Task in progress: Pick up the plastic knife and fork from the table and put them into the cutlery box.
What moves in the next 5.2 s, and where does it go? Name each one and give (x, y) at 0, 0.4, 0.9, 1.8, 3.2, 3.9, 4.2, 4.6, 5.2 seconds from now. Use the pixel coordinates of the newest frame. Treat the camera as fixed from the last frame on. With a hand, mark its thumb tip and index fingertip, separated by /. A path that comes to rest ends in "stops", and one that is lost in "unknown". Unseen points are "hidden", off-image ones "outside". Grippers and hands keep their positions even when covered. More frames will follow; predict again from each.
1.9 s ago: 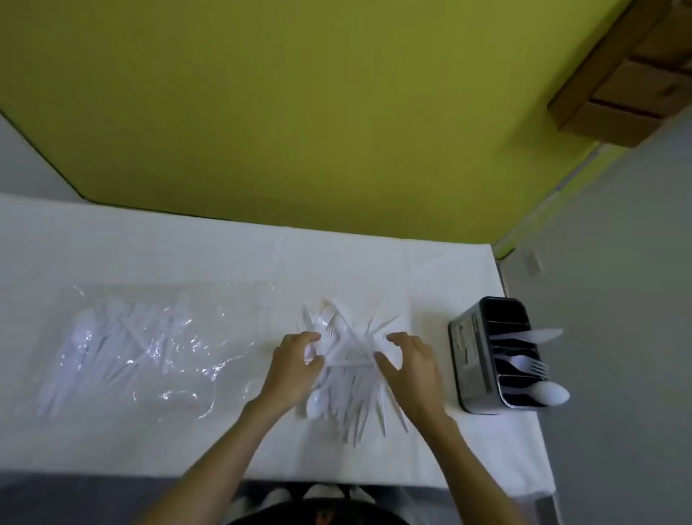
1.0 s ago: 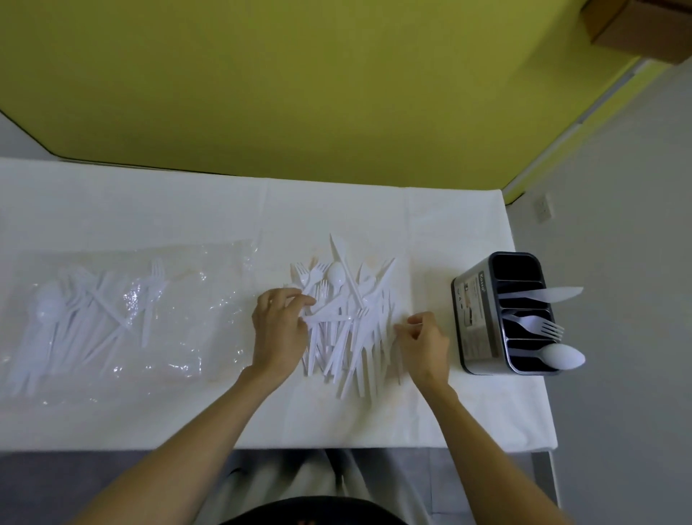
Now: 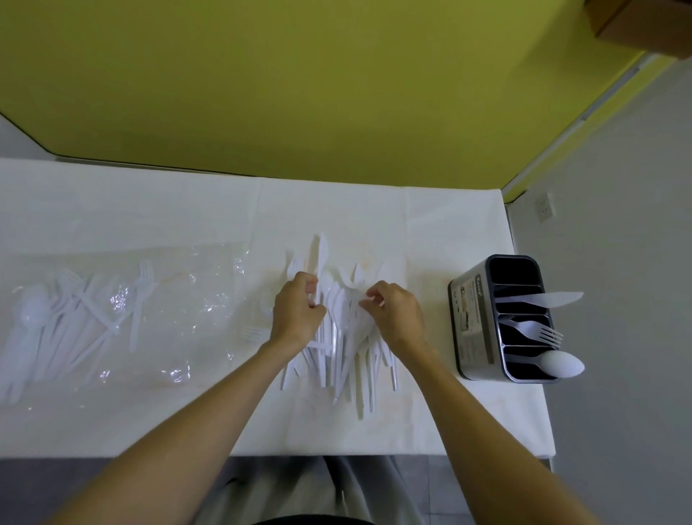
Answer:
bunch of white plastic knives: (318, 276) (316, 273) (343, 283) (358, 330) (346, 301) (339, 303) (418, 228) (526, 257) (506, 287)
bunch of white plastic knives: hidden (372, 326) (408, 322) (403, 326) (402, 312) (424, 289) (625, 276) (564, 290) (557, 295)
left hand: (319, 305)/(316, 279) (314, 298)/(304, 273) (330, 300)/(332, 293) (377, 359)/(370, 368) (362, 327)/(340, 331) (351, 334)/(351, 329) (445, 266)/(449, 265) (532, 283)/(527, 282) (514, 304)/(515, 287)
right hand: (364, 297)/(371, 292) (371, 351)/(400, 337) (411, 336)/(414, 342) (399, 337)/(409, 345) (397, 319)/(402, 321) (412, 298)/(413, 299) (608, 269)/(597, 280) (548, 296)/(559, 305) (570, 306)/(592, 270)

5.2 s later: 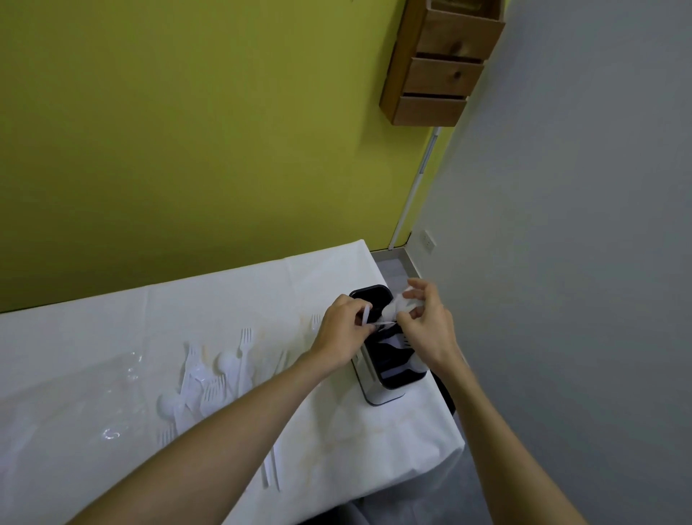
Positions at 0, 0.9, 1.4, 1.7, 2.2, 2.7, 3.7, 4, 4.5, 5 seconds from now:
bunch of white plastic knives: hidden hidden (270, 405) (289, 378) (264, 405) (264, 397) (278, 390) (251, 403) (271, 395) (241, 394)
white plastic knife: hidden hidden (248, 388) (244, 380) (238, 398) (231, 399) (220, 397) (215, 393) (212, 404) (204, 399)
left hand: (373, 325)/(371, 311) (258, 431)/(246, 437) (242, 418)/(241, 412) (240, 415)/(237, 416) (244, 429)/(243, 430) (234, 427)/(232, 427) (223, 428)/(218, 430) (219, 426)/(214, 421) (216, 437)/(209, 435) (215, 427)/(209, 428)
right hand: (405, 312)/(410, 281) (314, 379)/(317, 353) (266, 408)/(292, 422) (296, 382)/(302, 387) (266, 421)/(284, 421) (262, 409)/(275, 413) (281, 397)/(292, 398) (255, 410)/(263, 412) (274, 399)/(280, 403) (234, 404)/(242, 403)

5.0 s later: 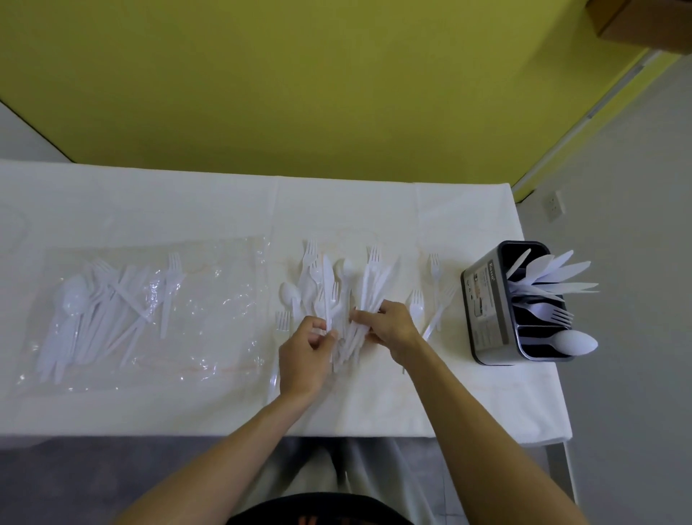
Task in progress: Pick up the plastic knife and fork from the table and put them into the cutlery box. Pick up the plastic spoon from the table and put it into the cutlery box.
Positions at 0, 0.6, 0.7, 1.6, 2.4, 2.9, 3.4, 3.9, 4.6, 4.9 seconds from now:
bunch of white plastic knives: (365, 308) (607, 244) (642, 250) (596, 273) (558, 274) (569, 273) (553, 275) stops
white plastic knife: (328, 301) (416, 235) (455, 223) (524, 266) hidden hidden hidden hidden hidden hidden
white plastic spoon: hidden hidden hidden hidden hidden hidden hidden (300, 313) (320, 327) (307, 329)
left hand: (333, 329)/(328, 328) (428, 268)/(421, 272) (473, 258)/(461, 261) (504, 280)/(520, 276) (542, 310)/(543, 287) (562, 256)/(550, 257) (489, 257)/(499, 251) (295, 349)/(297, 326) (304, 326)/(316, 316) (309, 325)/(315, 318)
right hand: (350, 314)/(356, 315) (557, 244)/(554, 246) (587, 246)/(593, 252) (584, 251)/(590, 242) (578, 266)/(572, 256) (584, 257)/(575, 259) (586, 256)/(572, 225) (342, 367)/(331, 332) (375, 335)/(363, 313) (368, 344)/(361, 319)

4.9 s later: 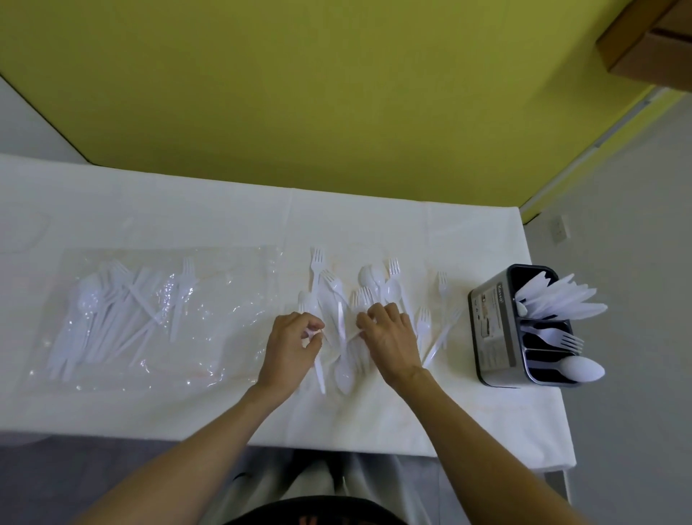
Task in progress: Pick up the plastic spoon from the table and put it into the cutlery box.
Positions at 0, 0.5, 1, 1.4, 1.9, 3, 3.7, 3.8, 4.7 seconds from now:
bunch of white plastic knives: hidden hidden hidden (336, 312) (343, 324) (352, 314) (614, 283) (596, 286) (544, 299)
white plastic spoon: (315, 341) (317, 331) (319, 322) (319, 322) (327, 313) (317, 347) (308, 329) stops
left hand: (318, 336)/(323, 330) (355, 324)/(353, 319) (313, 334)/(298, 330) (304, 333)/(300, 334) (317, 323)/(318, 317) (309, 323)/(318, 319) (481, 298)/(494, 291) (489, 303)/(506, 290) (485, 323)/(502, 289)
right hand: (374, 359)/(368, 333) (410, 335)/(414, 332) (347, 346)/(360, 337) (339, 336)/(354, 324) (342, 331)/(356, 341) (349, 330)/(361, 333) (593, 285)/(599, 296) (581, 289)/(582, 299) (569, 300)/(575, 267)

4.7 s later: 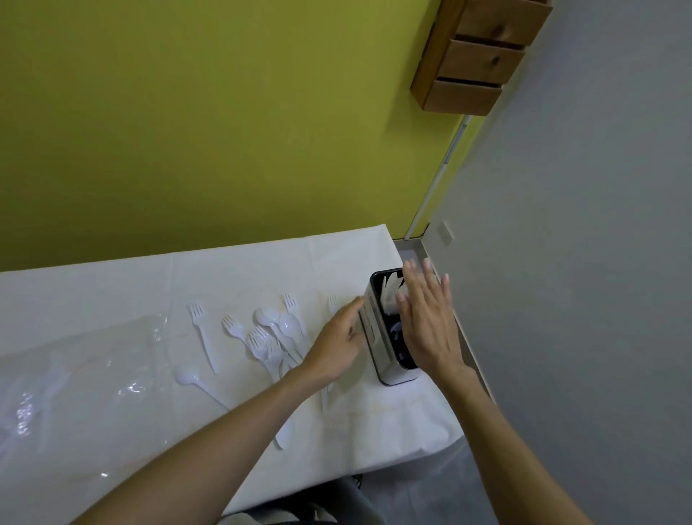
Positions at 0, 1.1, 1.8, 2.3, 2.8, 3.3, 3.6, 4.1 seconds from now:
bunch of white plastic knives: (400, 294) (417, 292) stops
bunch of white plastic forks: hidden hidden hidden hidden (317, 335) (320, 329) (311, 316) (312, 317)
white plastic spoon: (202, 388) (180, 376) (182, 366) (144, 352) stops
white plastic spoon: (283, 433) (269, 405) (215, 381) stops
left hand: (357, 330)/(366, 296) (251, 377)/(237, 389) (216, 365)/(214, 343) (241, 379)/(243, 359) (253, 384)/(260, 368) (253, 385)/(263, 371) (248, 387)/(259, 375) (203, 343)/(200, 342)
right hand: (405, 290)/(408, 263) (309, 407)/(297, 389) (295, 355)/(295, 337) (306, 354)/(308, 338) (320, 356)/(337, 353) (333, 354)/(336, 348) (318, 330)/(324, 316) (273, 359)/(277, 352)

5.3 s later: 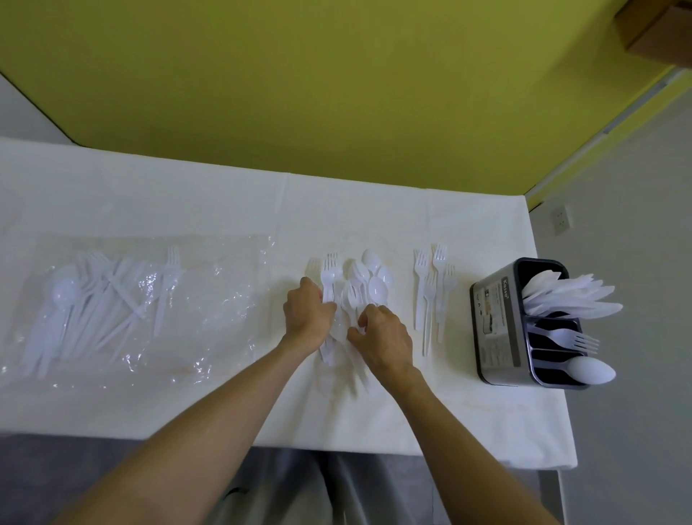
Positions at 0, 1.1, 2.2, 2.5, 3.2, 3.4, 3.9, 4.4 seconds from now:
bunch of white plastic forks: (328, 290) (337, 291) (341, 269) (328, 258) (417, 291) (409, 297) (403, 298) (406, 293)
bunch of white plastic forks: (432, 292) (432, 292) (430, 292) (420, 283) (435, 288) (436, 291) (431, 297) (452, 309)
left hand: (331, 301)/(317, 295) (342, 297)/(322, 288) (339, 279)/(338, 291) (327, 269)/(338, 281) (418, 295)/(415, 318) (401, 306)/(413, 311) (399, 306)/(399, 303) (410, 307)/(389, 283)
right hand: (354, 323)/(364, 323) (407, 308)/(407, 299) (419, 306)/(444, 301) (415, 310)/(428, 305) (454, 322)/(452, 315) (446, 305)/(455, 304) (422, 315)/(436, 311) (439, 325)/(449, 327)

